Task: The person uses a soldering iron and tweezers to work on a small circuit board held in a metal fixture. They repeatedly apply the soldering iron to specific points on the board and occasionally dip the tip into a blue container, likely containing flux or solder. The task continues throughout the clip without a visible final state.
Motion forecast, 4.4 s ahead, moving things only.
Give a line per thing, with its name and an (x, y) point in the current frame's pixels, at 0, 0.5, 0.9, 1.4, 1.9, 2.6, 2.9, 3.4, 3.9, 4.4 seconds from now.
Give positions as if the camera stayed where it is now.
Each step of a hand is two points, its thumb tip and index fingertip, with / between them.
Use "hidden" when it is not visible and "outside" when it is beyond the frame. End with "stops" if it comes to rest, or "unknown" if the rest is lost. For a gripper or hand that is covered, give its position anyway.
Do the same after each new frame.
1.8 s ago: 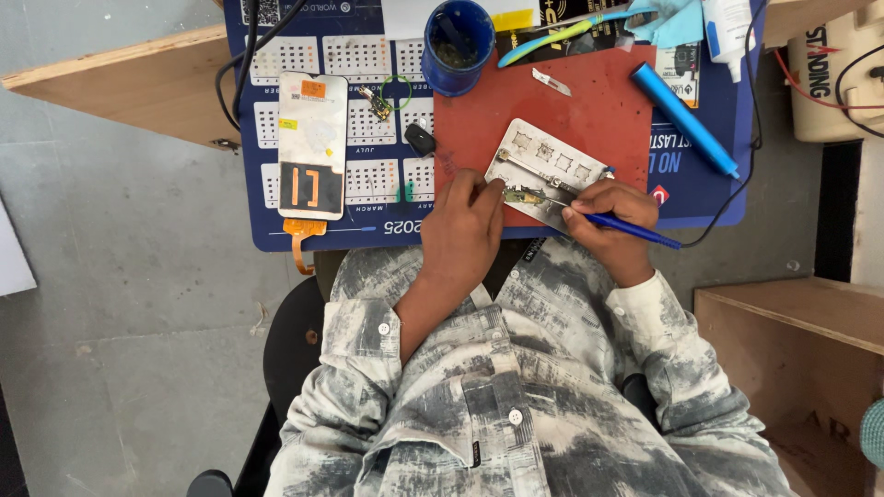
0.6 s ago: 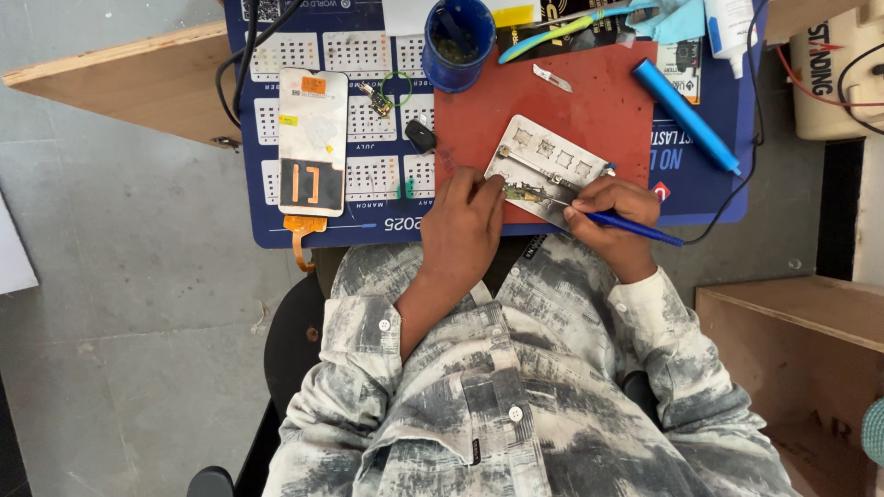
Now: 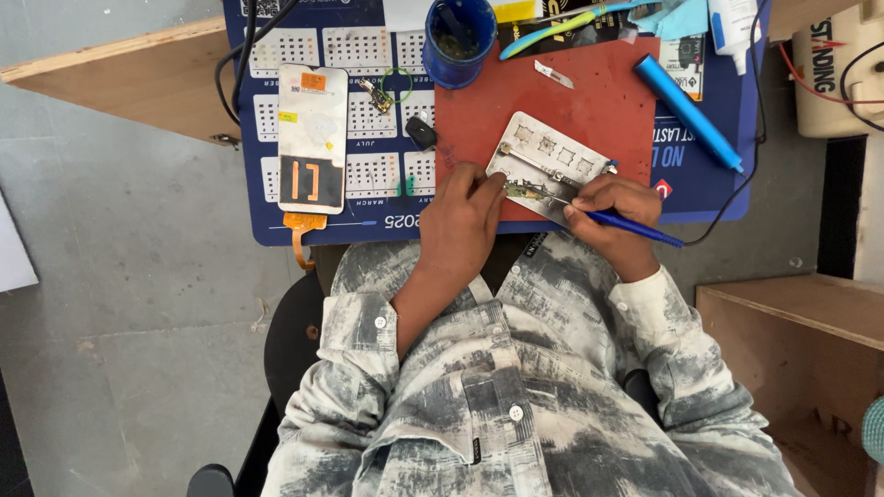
left hand: (502, 192)/(501, 177) (501, 192)/(500, 177) (504, 194)/(499, 179) (518, 207)/(500, 188) stops

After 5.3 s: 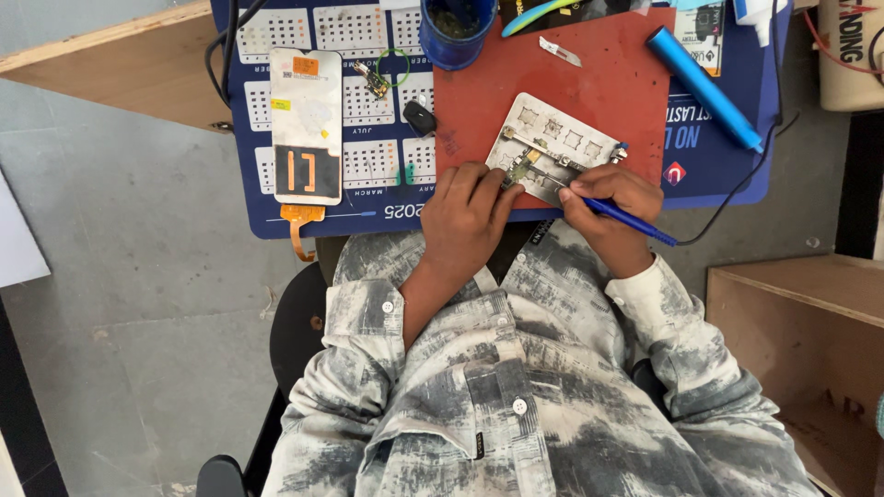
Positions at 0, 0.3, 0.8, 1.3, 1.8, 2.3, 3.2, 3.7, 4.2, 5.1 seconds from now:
blue soldering iron: (612, 211) (617, 208) (614, 210) (612, 211) (610, 210) (611, 210) (625, 199) (669, 197) (617, 214) (668, 182)
round blue container: (457, 26) (457, 26) (457, 26) (457, 26) (457, 26) (457, 26) (457, 26) (477, 15) (556, 152) (525, 123)
left hand: (517, 186)/(501, 174) (517, 187)/(501, 173) (518, 187)/(502, 173) (517, 186)/(501, 174) (517, 185)/(501, 173) (517, 185)/(501, 173) (522, 166)/(472, 118) (489, 46)/outside (550, 169)/(566, 107) (528, 150)/(519, 74)
right hand: (563, 191)/(585, 195) (572, 187)/(591, 191) (565, 190)/(591, 198) (564, 191)/(585, 195) (563, 192)/(582, 196) (561, 190)/(581, 194) (578, 183)/(593, 183) (629, 176)/(645, 167) (576, 189)/(593, 179) (636, 170)/(639, 167)

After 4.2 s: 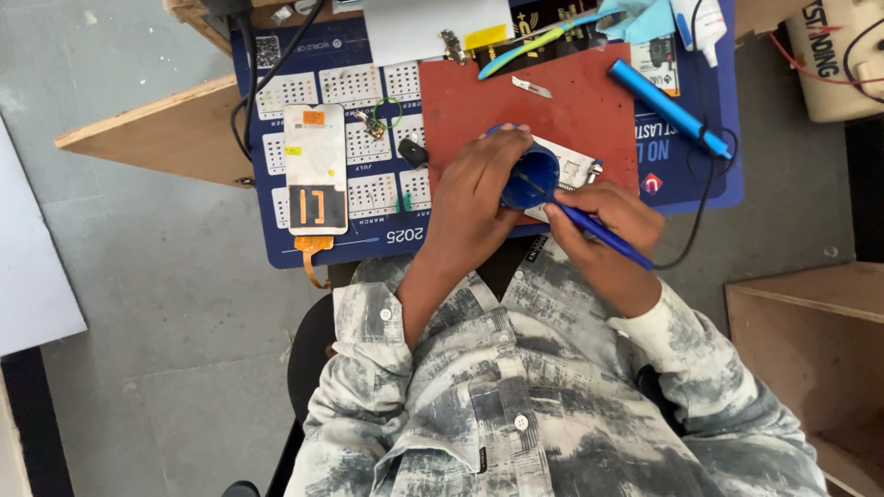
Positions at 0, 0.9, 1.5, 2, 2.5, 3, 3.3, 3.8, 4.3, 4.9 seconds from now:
blue soldering iron: (586, 224) (636, 195) (605, 199) (602, 201) (602, 202) (605, 202) (603, 200) (602, 200) (628, 162) (641, 126)
round blue container: (526, 175) (501, 154) (455, 131) stops
left hand: (526, 191)/(529, 137) (507, 177)/(488, 114) (475, 157)/(426, 99) (487, 206)/(477, 199) (499, 209)/(490, 196) stops
right hand: (548, 206)/(560, 195) (606, 187)/(608, 185) (570, 195)/(577, 189) (567, 197)/(575, 193) (569, 195)/(577, 191) (570, 195)/(578, 191) (568, 195)/(575, 191) (568, 194)/(575, 191) (605, 154)/(613, 148) (645, 145)/(628, 172)

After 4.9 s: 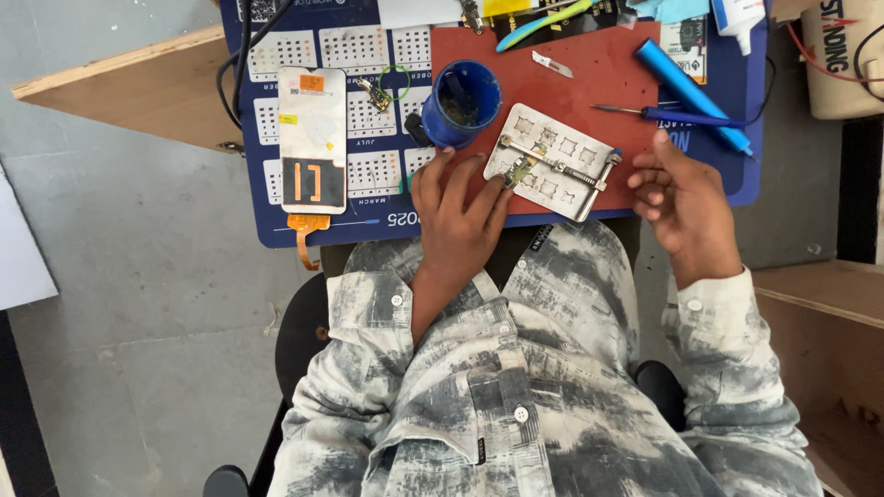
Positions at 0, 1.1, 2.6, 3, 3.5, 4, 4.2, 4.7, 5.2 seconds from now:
thin flat metal spatula: (459, 90) hidden (486, 99) (483, 102) (479, 106) (541, 105) (573, 132) (568, 151) (570, 150)
left hand: (507, 192)/(497, 179) (480, 120)/(433, 62) (475, 141)/(437, 93) (470, 141)/(436, 89) (478, 135)/(432, 90) (484, 131)/(430, 84) (485, 129)/(426, 82) (504, 191)/(502, 177) (506, 190)/(504, 179)
right hand: (665, 135)/(643, 162) (455, 80)/(472, 77) (511, 85)/(532, 101) (482, 99)/(499, 109) (508, 92)/(528, 108) (583, 92)/(600, 107) (609, 123)/(616, 139) (598, 147)/(609, 161) (598, 145)/(610, 159)

